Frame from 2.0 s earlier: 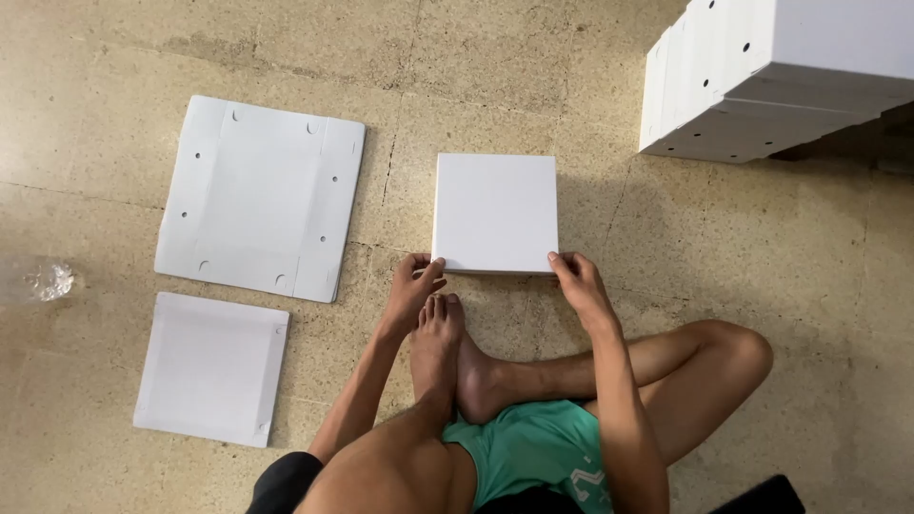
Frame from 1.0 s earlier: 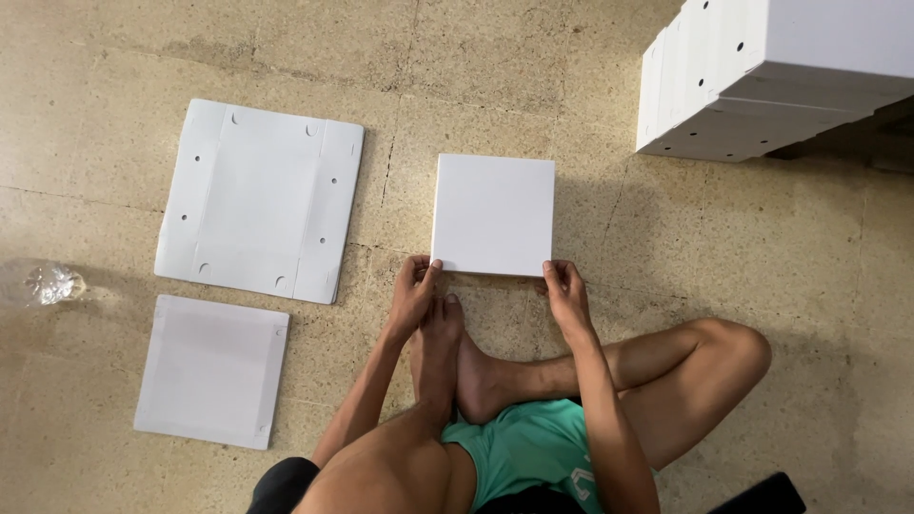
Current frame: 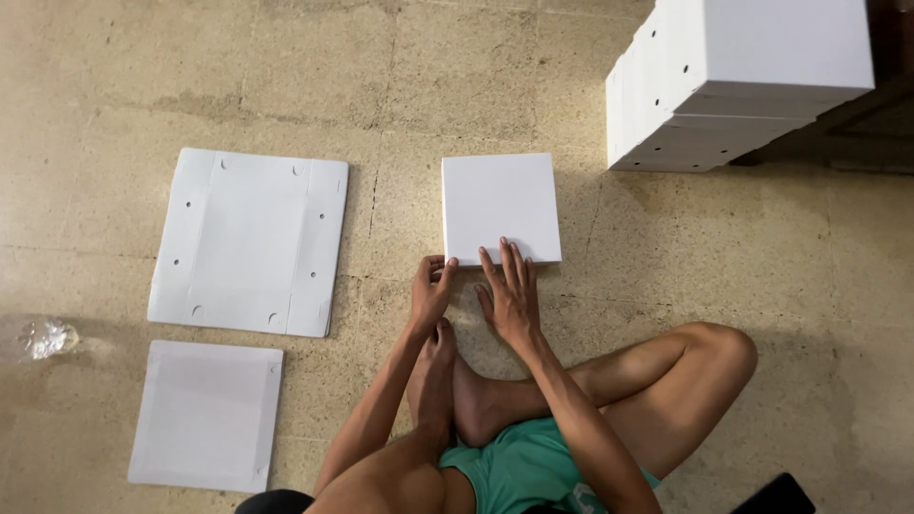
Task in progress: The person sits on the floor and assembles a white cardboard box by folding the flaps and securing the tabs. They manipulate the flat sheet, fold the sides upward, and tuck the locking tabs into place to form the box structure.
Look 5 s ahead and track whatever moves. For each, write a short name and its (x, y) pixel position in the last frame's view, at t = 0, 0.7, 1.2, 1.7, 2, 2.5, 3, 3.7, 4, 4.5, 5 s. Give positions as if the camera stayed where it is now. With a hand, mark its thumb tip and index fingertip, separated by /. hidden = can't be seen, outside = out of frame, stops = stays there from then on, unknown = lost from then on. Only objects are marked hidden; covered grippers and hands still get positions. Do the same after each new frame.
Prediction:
closed white cardboard box: (500, 210) (541, 160) (562, 126) (565, 117) (567, 116) (567, 114) (567, 115) (536, 111) (556, 119) stops
left hand: (456, 257)/(449, 259) (477, 277)/(464, 251) (472, 278)/(462, 253) (470, 277)/(461, 254) (469, 278)/(460, 256) (467, 276)/(461, 254) (460, 281)/(457, 264) (356, 340)/(358, 324) (312, 335)/(305, 318) (319, 311)/(282, 301) (319, 313)/(284, 304)
right hand: (478, 285)/(480, 249) (509, 230)/(516, 189) (531, 202)/(537, 155) (536, 193)/(540, 144) (538, 190)/(542, 141) (537, 189)/(545, 139) (537, 188)/(545, 140) (492, 177)/(503, 121) (428, 184)/(430, 137) (328, 186)/(338, 150) (327, 180)/(333, 154)

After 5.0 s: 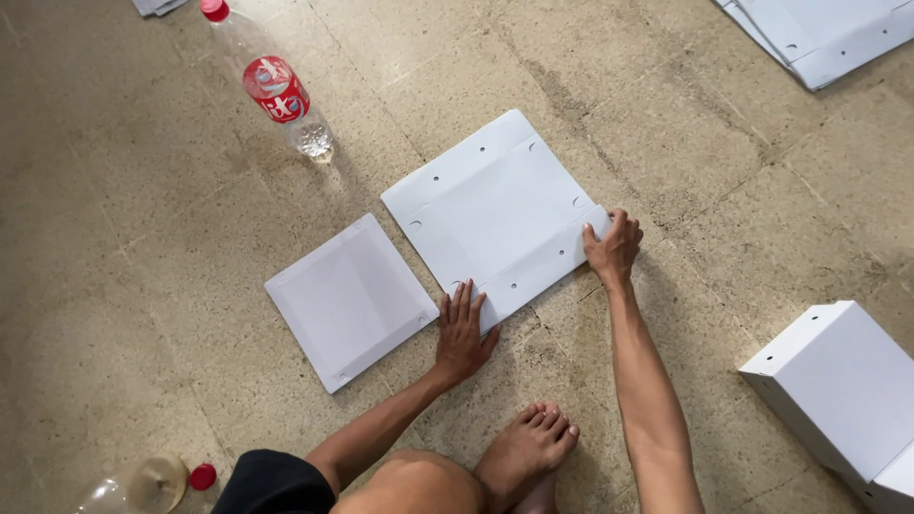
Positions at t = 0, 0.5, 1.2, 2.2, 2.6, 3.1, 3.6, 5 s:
foldable white and gray cardboard box sheet: (497, 220) (485, 223) (479, 182) (834, 508) outside (687, 434) (696, 444) (690, 418)
left hand: (500, 326)/(484, 295) (490, 331)/(474, 300) (494, 330)/(442, 300) (513, 330)/(489, 295) (519, 341)/(496, 309) (518, 342)/(499, 309) (617, 389)/(613, 363) (682, 321)/(693, 312)
right hand: (586, 229)/(610, 216) (578, 216)/(589, 218) (539, 221)/(540, 205) outside outside (667, 358)/(659, 376) (771, 501)/(812, 512) (807, 449)/(827, 443)

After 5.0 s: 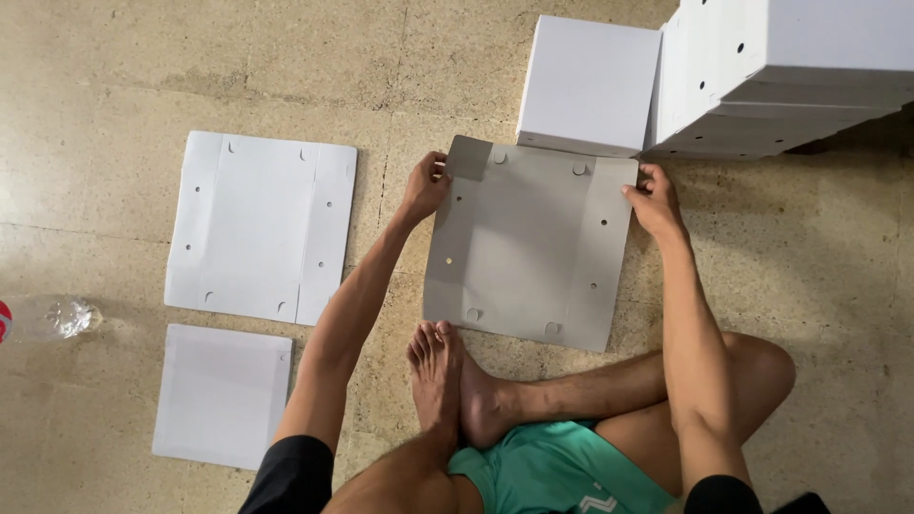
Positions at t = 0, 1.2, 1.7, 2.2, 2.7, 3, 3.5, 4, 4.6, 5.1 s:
foldable white and gray cardboard box sheet: (528, 243) (520, 253) (519, 253) (507, 276) (512, 276) (513, 275) (503, 251) (500, 246) stops
left hand: (451, 177)/(454, 161) (477, 194)/(474, 183) (473, 191)/(476, 170) (466, 209)/(478, 200) (494, 225)/(494, 192) (494, 225)/(494, 191) (458, 205)/(467, 187) (436, 236)/(454, 211) (411, 308)/(435, 270) (441, 251)/(424, 199)
right hand: (624, 189)/(639, 170) (584, 198)/(595, 212) (579, 199)/(590, 191) (547, 265)/(550, 224) (543, 242)/(542, 212) (539, 239)/(540, 208) (529, 210)/(530, 180) (475, 199)/(459, 172) (438, 198)/(424, 174) (439, 198)/(431, 173)

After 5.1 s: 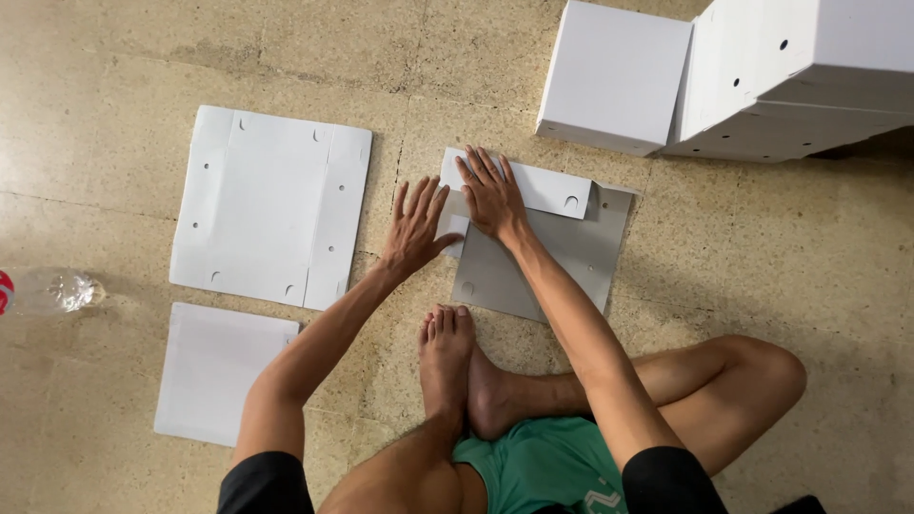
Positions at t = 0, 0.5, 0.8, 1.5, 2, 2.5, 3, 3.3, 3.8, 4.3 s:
left hand: (463, 241)/(448, 187) (498, 207)/(494, 167) (507, 212)/(512, 177) (514, 220)/(516, 181) (514, 221)/(516, 181) (515, 222)/(517, 182) (512, 221)/(516, 182) (509, 223)/(513, 186) (528, 247)/(530, 201) (510, 310)/(535, 252)
right hand: (463, 187)/(454, 160) (488, 164)/(484, 136) (537, 216)/(544, 178) (601, 328)/(631, 309) (600, 293)/(626, 278) (599, 232)/(634, 209) (585, 230)/(600, 214) (560, 228)/(576, 197) (544, 228)/(557, 194) unknown

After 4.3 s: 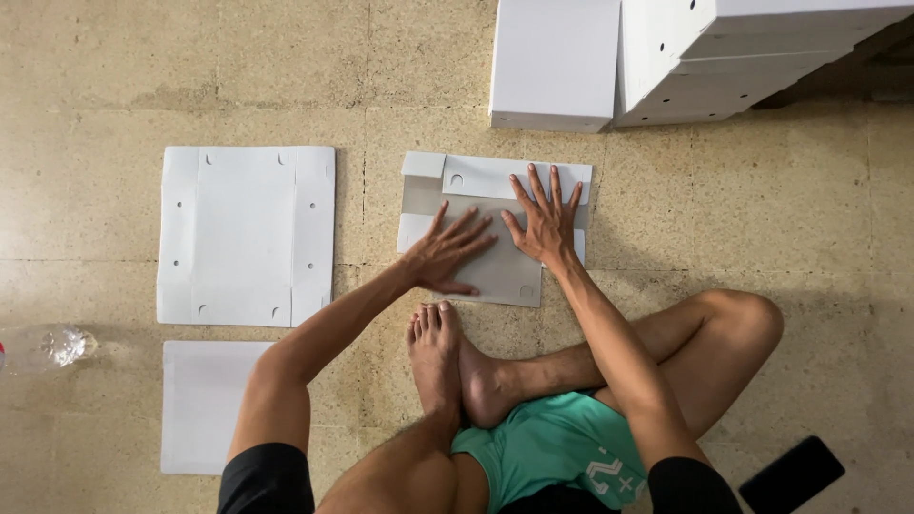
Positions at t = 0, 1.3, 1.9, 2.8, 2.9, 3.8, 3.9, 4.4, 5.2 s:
foldable white and gray cardboard box sheet: (494, 226) (494, 210) (497, 208) (494, 209) (495, 209) (494, 207) (493, 204) (494, 214) (486, 219)
left hand: (483, 295)/(500, 236) (474, 219)/(445, 165) (470, 206)/(461, 167) (492, 225)/(461, 165) (494, 226)/(462, 166) (475, 207)/(454, 162) (468, 199)/(438, 158) (438, 237)/(437, 228) (434, 278)/(433, 264)

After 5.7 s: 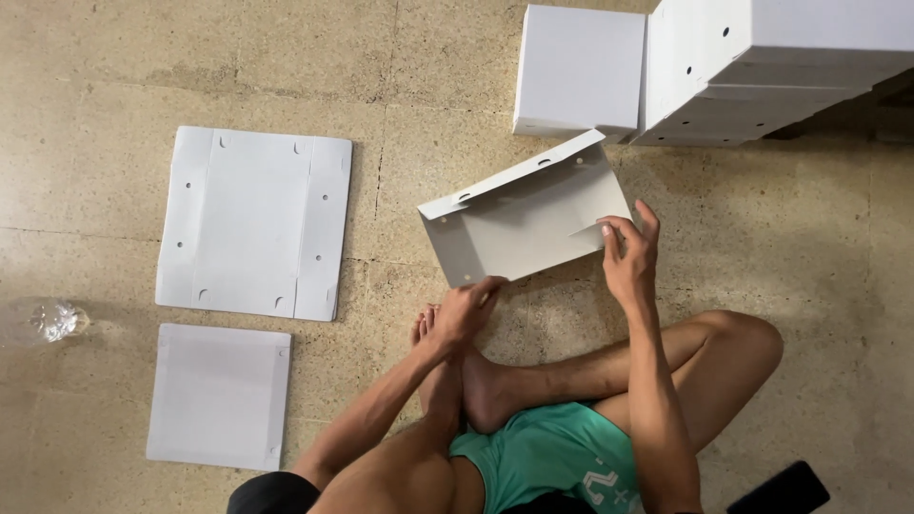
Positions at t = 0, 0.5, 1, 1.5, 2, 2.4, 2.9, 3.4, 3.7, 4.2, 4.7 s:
foldable white and gray cardboard box sheet: (526, 217) (541, 246) (536, 256) (544, 254) (540, 259) (534, 258) (526, 256) (527, 256) (524, 255) stops
left hand: (499, 296)/(506, 282) (581, 333)/(582, 293) (522, 196)/(529, 152) (510, 179)/(523, 138) (540, 162)/(535, 163) (512, 172)/(528, 160) (552, 204)/(560, 186) (605, 233)/(592, 224) (596, 230)/(596, 233) (591, 229)/(591, 233) (591, 232)/(589, 235)
right hand: (606, 230)/(602, 224) (598, 210)/(601, 203) (595, 213)/(599, 203) (603, 221)/(605, 209) (623, 216)/(612, 209) (607, 229)/(619, 210) (596, 236)/(598, 206) (579, 238)/(597, 208) (595, 241)/(622, 209) (605, 239)/(601, 257) (596, 240)/(594, 258)

